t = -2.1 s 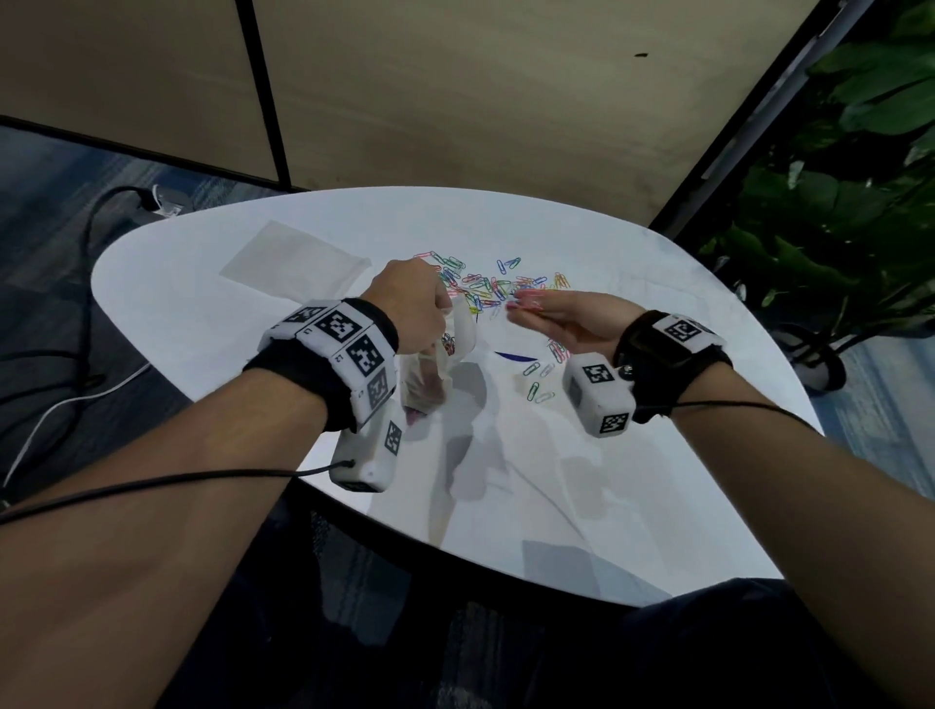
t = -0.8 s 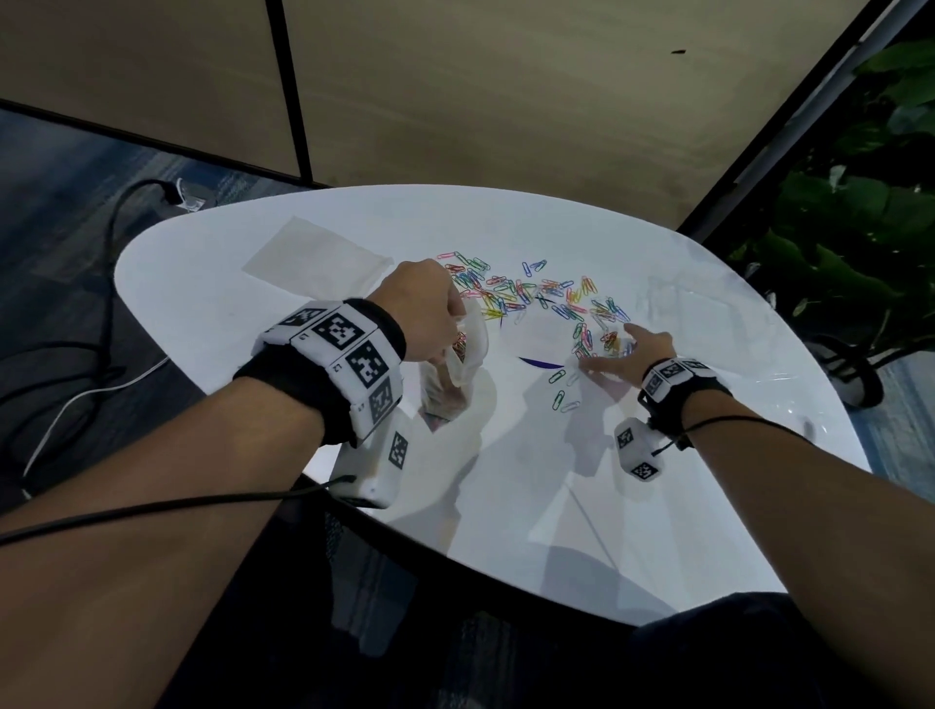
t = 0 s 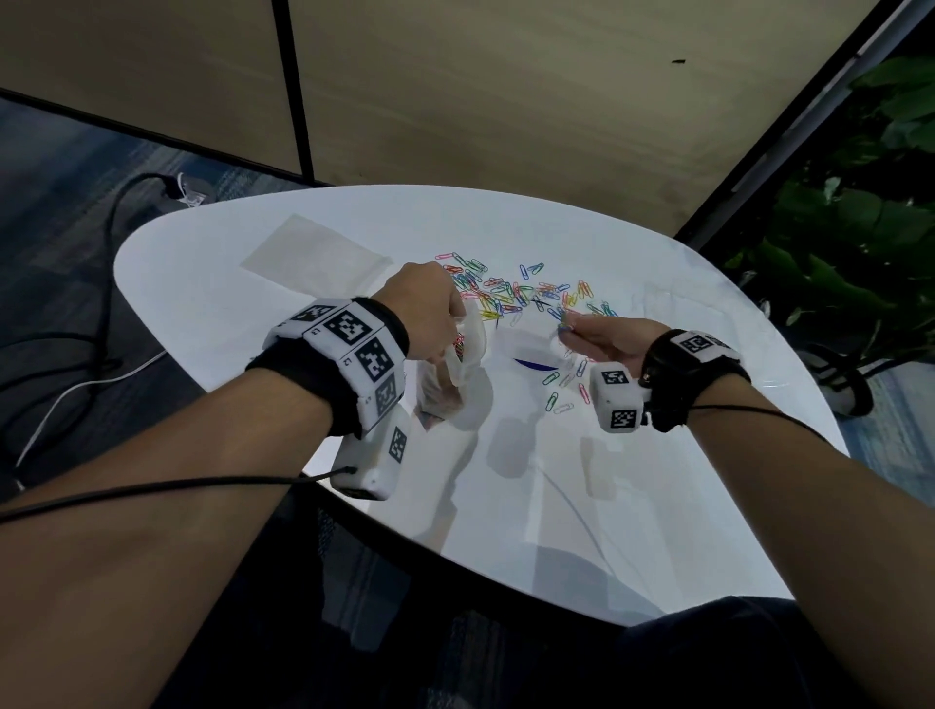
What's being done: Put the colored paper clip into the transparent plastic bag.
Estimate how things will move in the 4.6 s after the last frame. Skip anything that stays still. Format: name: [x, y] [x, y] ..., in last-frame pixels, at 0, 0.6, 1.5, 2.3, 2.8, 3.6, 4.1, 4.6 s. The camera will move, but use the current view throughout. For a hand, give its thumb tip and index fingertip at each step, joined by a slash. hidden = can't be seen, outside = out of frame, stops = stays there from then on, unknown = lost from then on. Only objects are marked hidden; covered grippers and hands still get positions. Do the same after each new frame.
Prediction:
transparent plastic zip bag: [451, 365] [441, 371] [442, 358] [443, 358] [443, 356] [397, 334] [405, 332] [423, 344]
bunch of colored paper clips: [523, 295] [523, 295] [523, 295] [523, 295] [523, 295] [523, 295] [489, 305] [553, 293]
left hand: [441, 322]/[460, 318] [442, 311]/[465, 319] [428, 312]/[448, 310] [426, 309]/[445, 307] [423, 307]/[441, 308] [353, 281]/[379, 281] [367, 282]/[394, 280] [407, 297]/[430, 303]
right hand: [566, 321]/[560, 321] [459, 334]/[455, 325] [558, 370]/[594, 350] [568, 342]/[574, 344] [476, 288]/[466, 291] [442, 275]/[437, 259] [498, 292]/[496, 289] [452, 301]/[447, 297]

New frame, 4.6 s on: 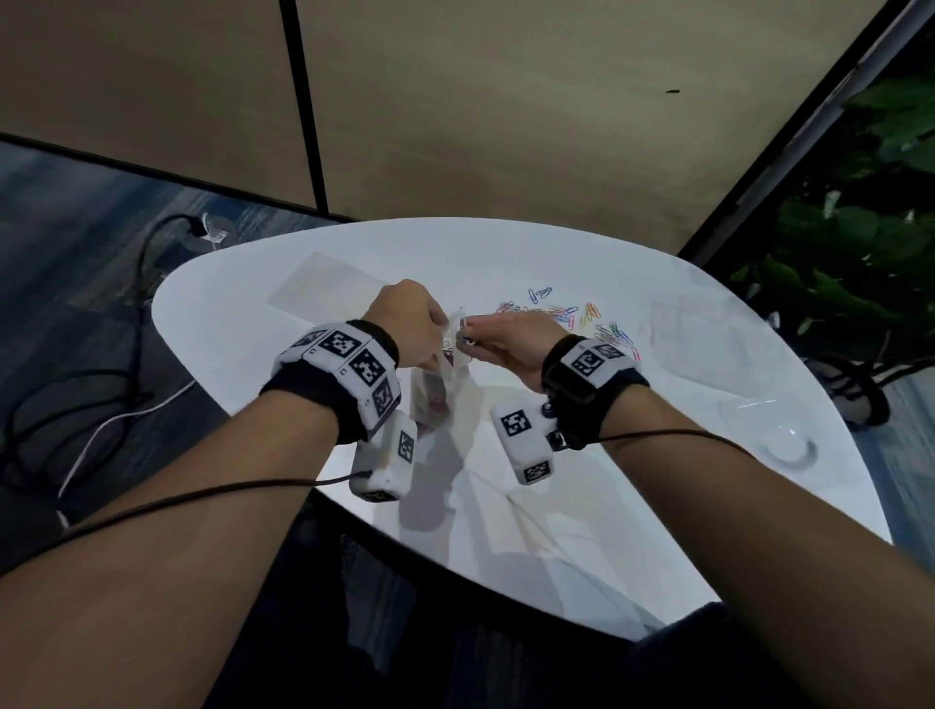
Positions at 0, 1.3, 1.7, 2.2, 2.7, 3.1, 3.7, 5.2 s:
transparent plastic zip bag: [441, 373] [430, 372] [441, 370] [444, 385] [435, 375] [428, 370] [432, 374] [470, 377]
bunch of colored paper clips: [562, 314] [562, 314] [533, 328] [576, 330] [576, 330] [576, 330] [576, 330] [559, 334]
left hand: [425, 330]/[446, 334] [397, 334]/[420, 326] [419, 329]/[439, 327] [444, 335]/[463, 338] [409, 334]/[432, 327] [393, 323]/[413, 324] [403, 329]/[421, 329] [458, 328]/[476, 327]
right hand: [467, 331]/[462, 327] [494, 345]/[498, 348] [529, 337]/[529, 331] [462, 352]/[457, 346] [492, 321]/[463, 321] [462, 363]/[470, 357] [573, 373]/[570, 342] [576, 332]/[584, 320]

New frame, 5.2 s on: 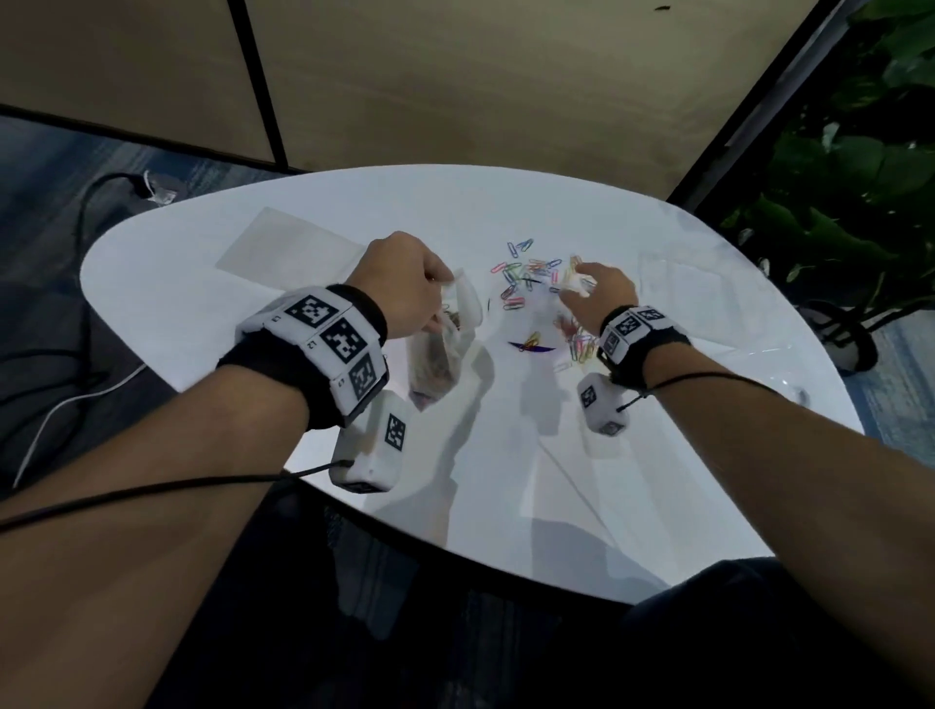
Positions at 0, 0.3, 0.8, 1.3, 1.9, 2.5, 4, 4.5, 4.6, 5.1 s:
transparent plastic zip bag: [444, 339] [432, 335] [438, 336] [444, 335] [428, 335] [431, 336] [419, 331] [426, 333] stops
bunch of colored paper clips: [544, 289] [538, 281] [531, 280] [518, 280] [530, 287] [531, 303] [527, 332] [567, 316] [569, 319] [574, 339]
left hand: [428, 284]/[449, 283] [404, 286]/[432, 280] [413, 284]/[438, 281] [428, 289]/[453, 287] [398, 282]/[423, 279] [404, 278]/[430, 276] [378, 287]/[401, 282] [383, 290]/[414, 285] [387, 289]/[417, 282] [404, 294]/[429, 288]
right hand: [561, 285]/[569, 272] [563, 284]/[596, 267] [561, 296]/[559, 296] [528, 282]/[518, 279] [541, 233]/[542, 231] [510, 314]/[501, 304] [501, 279]/[514, 267] [521, 358]/[507, 321] [545, 362]/[525, 321] [566, 321]/[571, 329]

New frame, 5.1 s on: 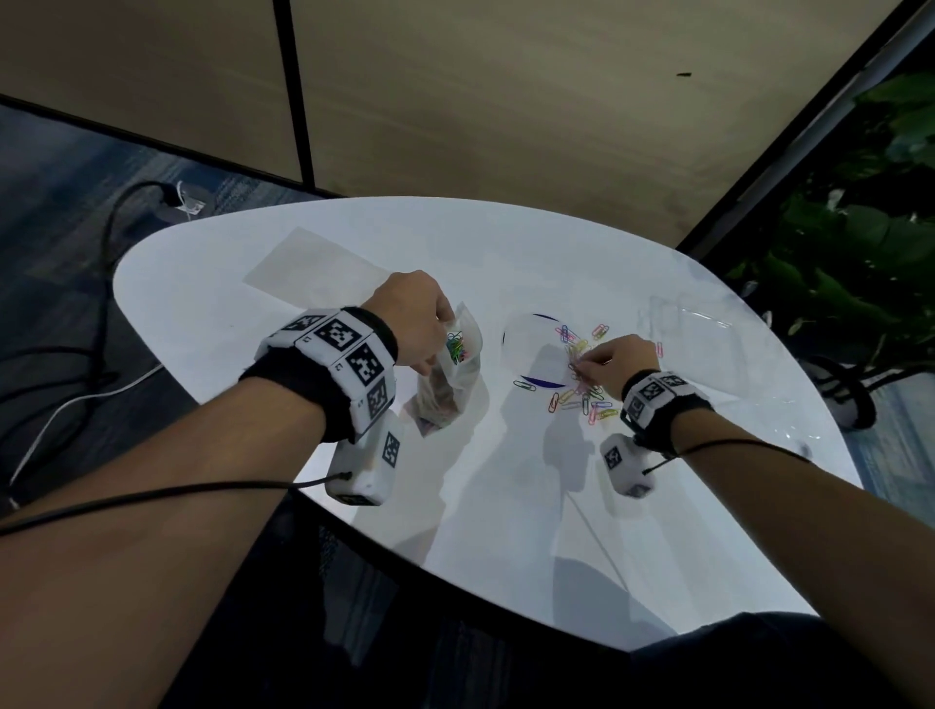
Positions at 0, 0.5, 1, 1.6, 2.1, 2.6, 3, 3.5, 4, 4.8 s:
transparent plastic zip bag: [450, 368] [449, 379] [446, 380] [450, 372] [453, 373] [456, 379] [453, 388] [451, 373] [461, 379] [470, 383]
bunch of colored paper clips: [583, 379] [477, 319] [536, 355] [584, 383] [576, 394] [558, 400] [558, 400] [573, 399] [582, 399] [585, 404]
left hand: [428, 325]/[451, 321] [452, 324]/[463, 340] [435, 319]/[464, 327] [438, 324]/[456, 321] [448, 326]/[461, 326] [454, 335]/[472, 338] [459, 340]/[479, 345] [441, 328]/[462, 327] [456, 337]/[477, 335] [468, 339]/[490, 345]
right hand: [577, 360]/[580, 368] [485, 321]/[479, 328] [473, 334]/[453, 343] [618, 359]/[626, 337] [569, 376]/[564, 369] [564, 351]/[566, 347] [484, 350]/[474, 349] [516, 376]/[518, 350] [590, 415]/[580, 398] [551, 357]/[548, 354]

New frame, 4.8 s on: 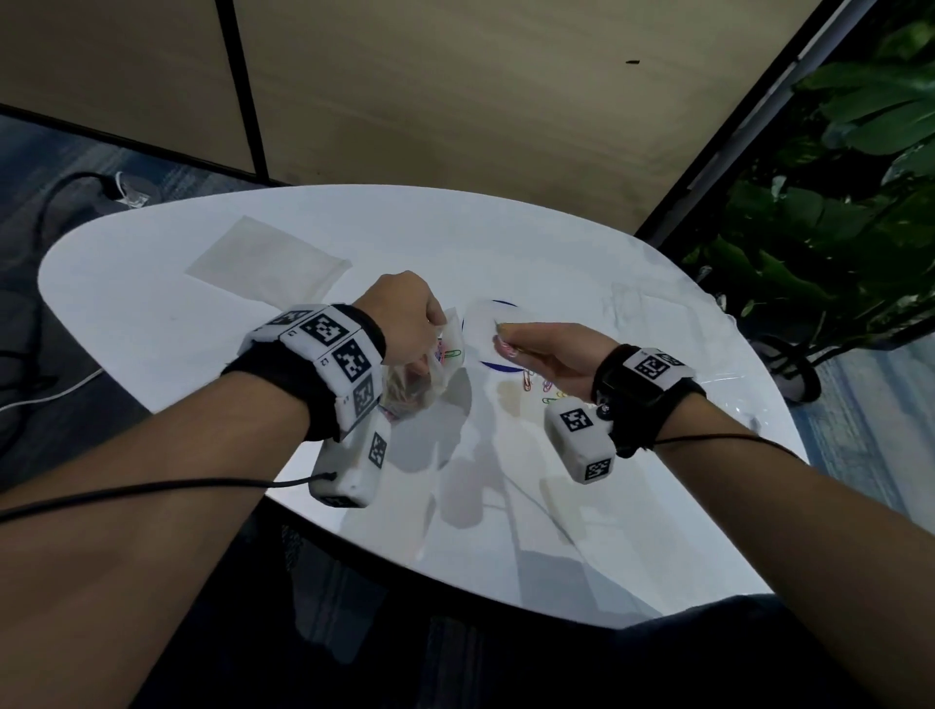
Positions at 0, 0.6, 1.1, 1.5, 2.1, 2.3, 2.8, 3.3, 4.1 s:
transparent plastic zip bag: [424, 368] [425, 378] [431, 366] [436, 363] [455, 374] [468, 376] [483, 368] [462, 373] [460, 381]
bunch of colored paper clips: [541, 384] [548, 390] [553, 394] [558, 401] [568, 415] [563, 409] [563, 409] [526, 391] hidden
left hand: [420, 323]/[443, 329] [436, 320]/[459, 335] [425, 311]/[448, 312] [427, 313]/[454, 315] [460, 324]/[477, 325] [472, 329]/[490, 330] [479, 320]/[495, 324] [454, 322]/[471, 320] [456, 328]/[476, 327]
right hand: [506, 340]/[502, 336] [458, 351]/[455, 359] [574, 389]/[581, 381] [547, 401]/[520, 368] [587, 399]/[581, 400] [565, 365]/[566, 363] [544, 328]/[535, 327] [529, 398]/[537, 368] [602, 446]/[583, 449]

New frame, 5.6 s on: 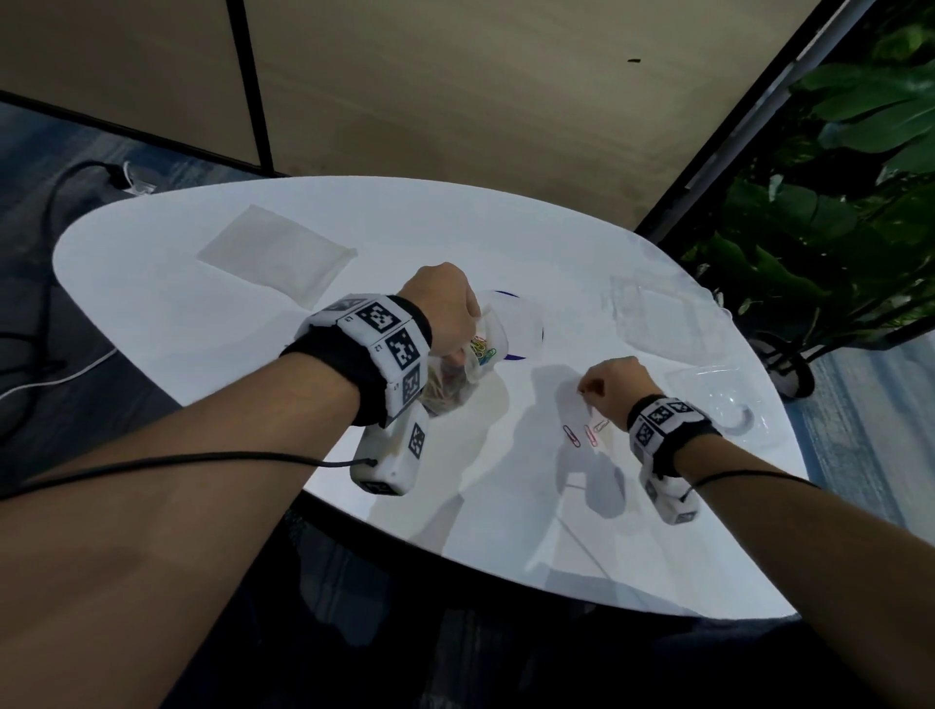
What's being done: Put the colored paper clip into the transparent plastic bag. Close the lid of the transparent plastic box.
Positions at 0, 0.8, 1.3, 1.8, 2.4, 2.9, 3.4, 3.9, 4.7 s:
transparent plastic zip bag: [465, 365] [468, 368] [470, 369] [469, 369] [457, 375] [448, 365] [454, 382] [455, 384] [446, 361]
bunch of colored paper clips: [584, 433] [585, 428] [568, 423] [567, 433] hidden hidden hidden hidden [439, 375]
left hand: [458, 320]/[480, 318] [461, 323]/[484, 321] [466, 330]/[488, 328] [468, 331]/[490, 329] [474, 323]/[493, 323] [456, 308]/[472, 300] [441, 326]/[438, 339] [443, 317]/[438, 336] [373, 297]/[370, 275]
right hand: [590, 395]/[580, 395] [573, 439]/[583, 420] [579, 434]/[571, 427] [574, 452]/[574, 443] [485, 348]/[491, 349] [477, 352]/[478, 354] [447, 320]/[450, 322] [449, 319]/[457, 324] [615, 340]/[621, 318]

